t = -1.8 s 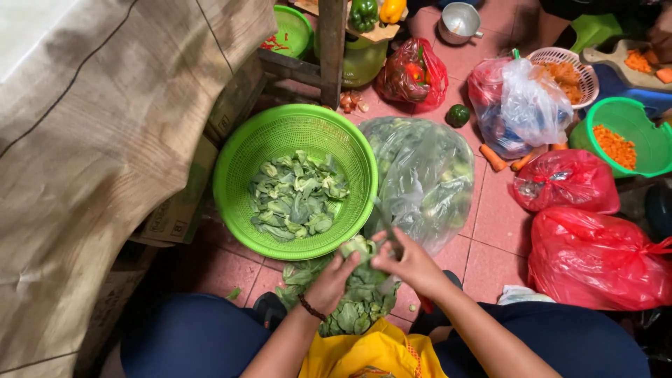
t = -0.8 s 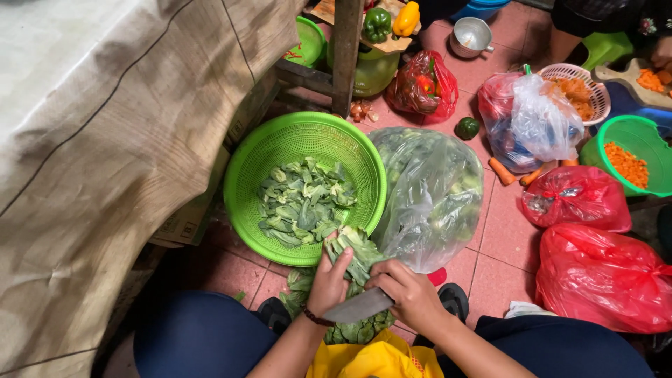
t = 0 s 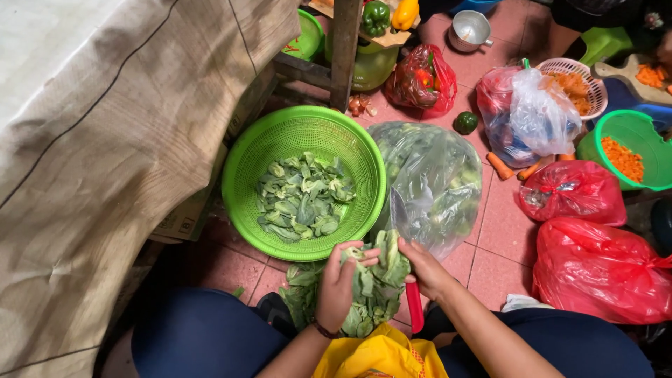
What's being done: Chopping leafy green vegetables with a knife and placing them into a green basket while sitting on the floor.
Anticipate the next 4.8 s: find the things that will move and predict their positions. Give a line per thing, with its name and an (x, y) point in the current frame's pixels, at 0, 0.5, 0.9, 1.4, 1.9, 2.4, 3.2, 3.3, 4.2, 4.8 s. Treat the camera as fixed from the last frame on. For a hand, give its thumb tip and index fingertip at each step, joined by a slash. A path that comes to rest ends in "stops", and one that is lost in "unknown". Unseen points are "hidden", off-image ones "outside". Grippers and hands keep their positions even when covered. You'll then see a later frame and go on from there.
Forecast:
red-handled knife: (411, 281) (404, 263) (415, 267) (410, 266) (415, 261) (420, 261) (418, 239) (424, 240) (445, 228) (465, 217)
leafy green vegetable sprig: (382, 265) (378, 272) (385, 278) (382, 267) (336, 237) hidden hidden hidden hidden hidden
clear plastic bag of greens: (429, 186) (429, 186) (429, 186) (429, 186) (429, 186) (429, 186) (429, 186) (435, 170) (438, 175) (453, 179)
left hand: (354, 257)/(363, 244) (363, 262)/(367, 258) (340, 260)/(350, 253) (379, 274)/(377, 248) (319, 227)/(342, 219) (371, 267)/(369, 263) (352, 298)/(349, 297) (356, 265)/(356, 273) (333, 216)/(335, 217) (338, 198)/(347, 195)
right hand: (399, 238)/(385, 250) (390, 247)/(383, 256) (402, 262)/(390, 258) (391, 246)/(388, 262) (399, 271)/(382, 250) (394, 252)/(396, 255) (407, 249)/(414, 243) (413, 248)/(420, 240) (431, 230)/(436, 232) (449, 220)/(460, 221)

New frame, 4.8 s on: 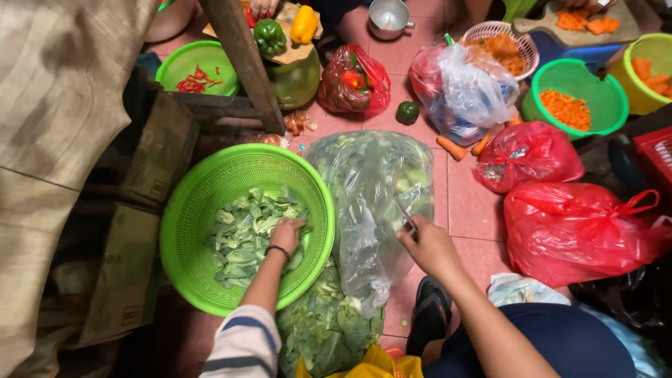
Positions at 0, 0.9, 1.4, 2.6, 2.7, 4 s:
red-handled knife: (414, 228) (457, 225) (446, 221) (354, 299) (351, 296) (351, 293)
leafy green vegetable sprig: hidden (375, 244) (365, 269) (336, 331) (329, 324) (280, 360)
left hand: (294, 229)/(303, 224) (359, 226)/(359, 220) (366, 263)/(355, 242) (350, 343)/(334, 295) (340, 336)/(334, 312) (265, 349)/(293, 322)
right hand: (398, 236)/(410, 232) (463, 235)/(466, 229) (440, 224)/(445, 220) (332, 310)/(332, 303) (340, 296)/(330, 288) (341, 294)/(349, 270)

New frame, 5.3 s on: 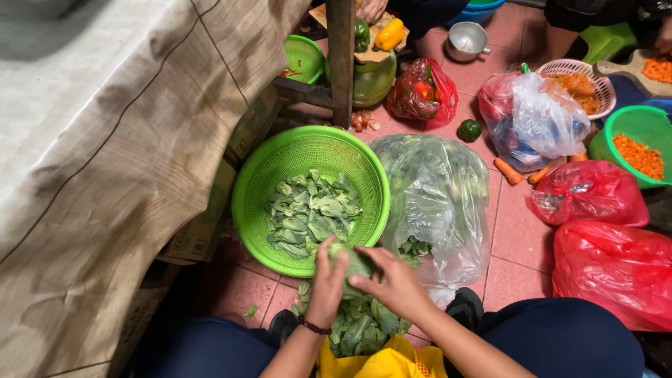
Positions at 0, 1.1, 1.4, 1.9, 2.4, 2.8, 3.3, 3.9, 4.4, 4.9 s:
red-handled knife: hidden (380, 246) (385, 247) (450, 271) (469, 255) (469, 251) (484, 257) (450, 262) (451, 243) (447, 252)
leafy green vegetable sprig: (352, 267) (348, 243) (345, 237) hidden hidden hidden hidden hidden hidden hidden
clear plastic bag of greens: (435, 208) (435, 208) (435, 208) (435, 208) (442, 205) (451, 205) (447, 208) (442, 213) stops
left hand: (349, 257)/(339, 239) (341, 255)/(330, 238) (329, 249)/(323, 239) (219, 247)/(245, 233) (228, 246)/(258, 233) (227, 249)/(256, 238) (233, 248)/(250, 238) (281, 218)/(281, 216) (280, 223)/(286, 220) (274, 219)/(275, 218)
right hand: (355, 274)/(359, 246) (362, 241)/(363, 242) (368, 236)/(376, 245) (417, 278)/(421, 275) (446, 234)/(447, 231) (441, 240)/(444, 220) (447, 243)/(452, 240) (435, 273)/(438, 275) (429, 241)/(438, 221) (427, 246)/(434, 225)

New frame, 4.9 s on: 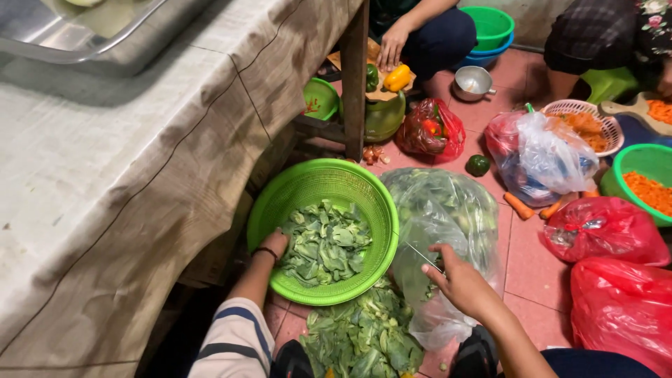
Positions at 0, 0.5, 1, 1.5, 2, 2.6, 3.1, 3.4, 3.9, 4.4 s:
red-handled knife: (445, 275) (453, 285) (421, 283) (415, 293) (421, 288) (413, 295) (481, 285) (471, 269) (490, 260) (462, 270)
small pale green vegetable sprig: hidden hidden (379, 284) (383, 300) (363, 295) hidden hidden hidden hidden hidden
clear plastic bag of greens: (443, 242) (443, 242) (443, 242) (443, 242) (443, 242) (443, 242) (443, 242) (453, 226) (462, 225) (440, 234)
left hand: (283, 241)/(284, 240) (286, 238)/(285, 241) (359, 288)/(369, 285) (363, 288)/(367, 285) (362, 287)/(375, 284) (377, 316)/(382, 322) (398, 329)/(399, 324) (400, 334)/(402, 332) (389, 333)/(392, 332) (377, 315)/(374, 297)
right hand: (425, 268)/(433, 248) (431, 281)/(437, 259) (392, 296)/(395, 265) (386, 300)/(389, 278) (393, 294)/(391, 280) (396, 309)/(399, 292) (455, 267)/(458, 268) (451, 265)/(469, 237) (470, 246)/(475, 233) (447, 273)/(454, 285)

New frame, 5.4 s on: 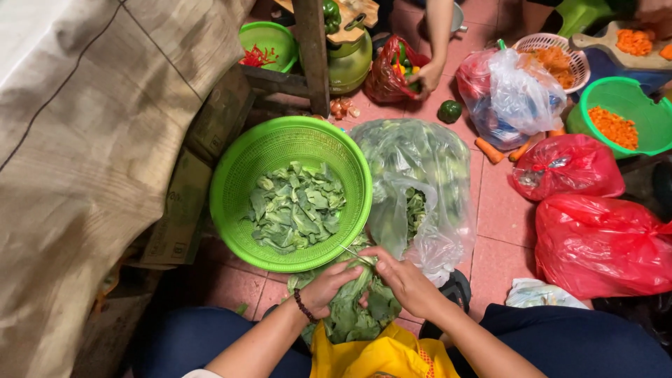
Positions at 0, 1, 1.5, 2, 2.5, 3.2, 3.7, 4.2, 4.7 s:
red-handled knife: (384, 271) (398, 255) (391, 251) (428, 219) (421, 227) (436, 265) (407, 284) (383, 278) (355, 287)
leafy green vegetable sprig: (355, 289) (357, 263) (363, 238) hidden hidden hidden hidden hidden hidden
leafy green vegetable sprig: hidden hidden hidden hidden hidden (418, 237) (358, 282) (349, 282) (344, 282)
clear plastic bag of greens: (416, 193) (416, 193) (416, 193) (416, 193) (430, 192) (410, 196) stops
left hand: (359, 268)/(371, 268) (338, 237)/(361, 234) (343, 246)/(344, 220) (278, 222)/(267, 207) (264, 220)/(262, 208) (335, 257)/(346, 247) (351, 279)/(355, 269) (360, 299)/(341, 254) (352, 290)/(341, 268)
right hand: (378, 263)/(364, 254) (373, 252)/(379, 246) (375, 238)/(377, 240) (425, 205)/(427, 203) (413, 201)/(417, 195) (436, 235)/(434, 241) (390, 258)/(375, 260) (358, 279)/(361, 280) (354, 282)/(341, 263)

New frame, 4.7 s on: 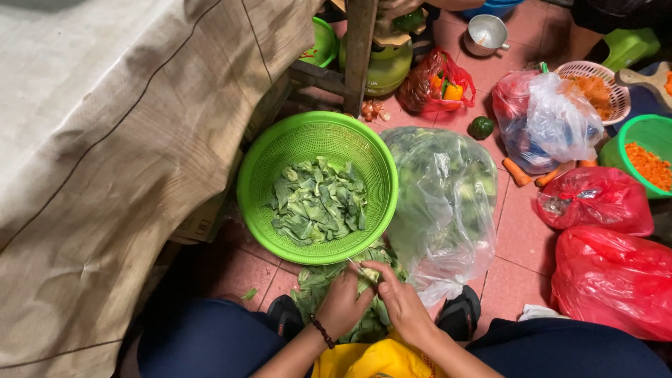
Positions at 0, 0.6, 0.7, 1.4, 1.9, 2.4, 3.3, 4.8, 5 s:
red-handled knife: (380, 286) (389, 280) (391, 279) (401, 273) (410, 267) (418, 255) (412, 264) (394, 269) (397, 271)
leafy green vegetable sprig: (368, 279) (372, 294) (375, 295) (374, 287) (381, 284) (373, 287) (366, 278) (358, 264) (358, 261)
left hand: (373, 288)/(363, 266) (377, 299)/(369, 286) (380, 302)/(372, 289) (384, 298)/(366, 271) (385, 292)/(386, 265) (363, 267)/(385, 267) (358, 263)/(375, 250) (346, 252)/(353, 246) (341, 249)/(345, 240)
right hand: (382, 280)/(367, 261) (377, 278)/(381, 278) (382, 273)/(386, 276) (375, 277)/(379, 275) (392, 260)/(396, 270) (412, 248)/(420, 255) (385, 258)/(379, 257) (368, 262)/(378, 269) (373, 262)/(377, 267)

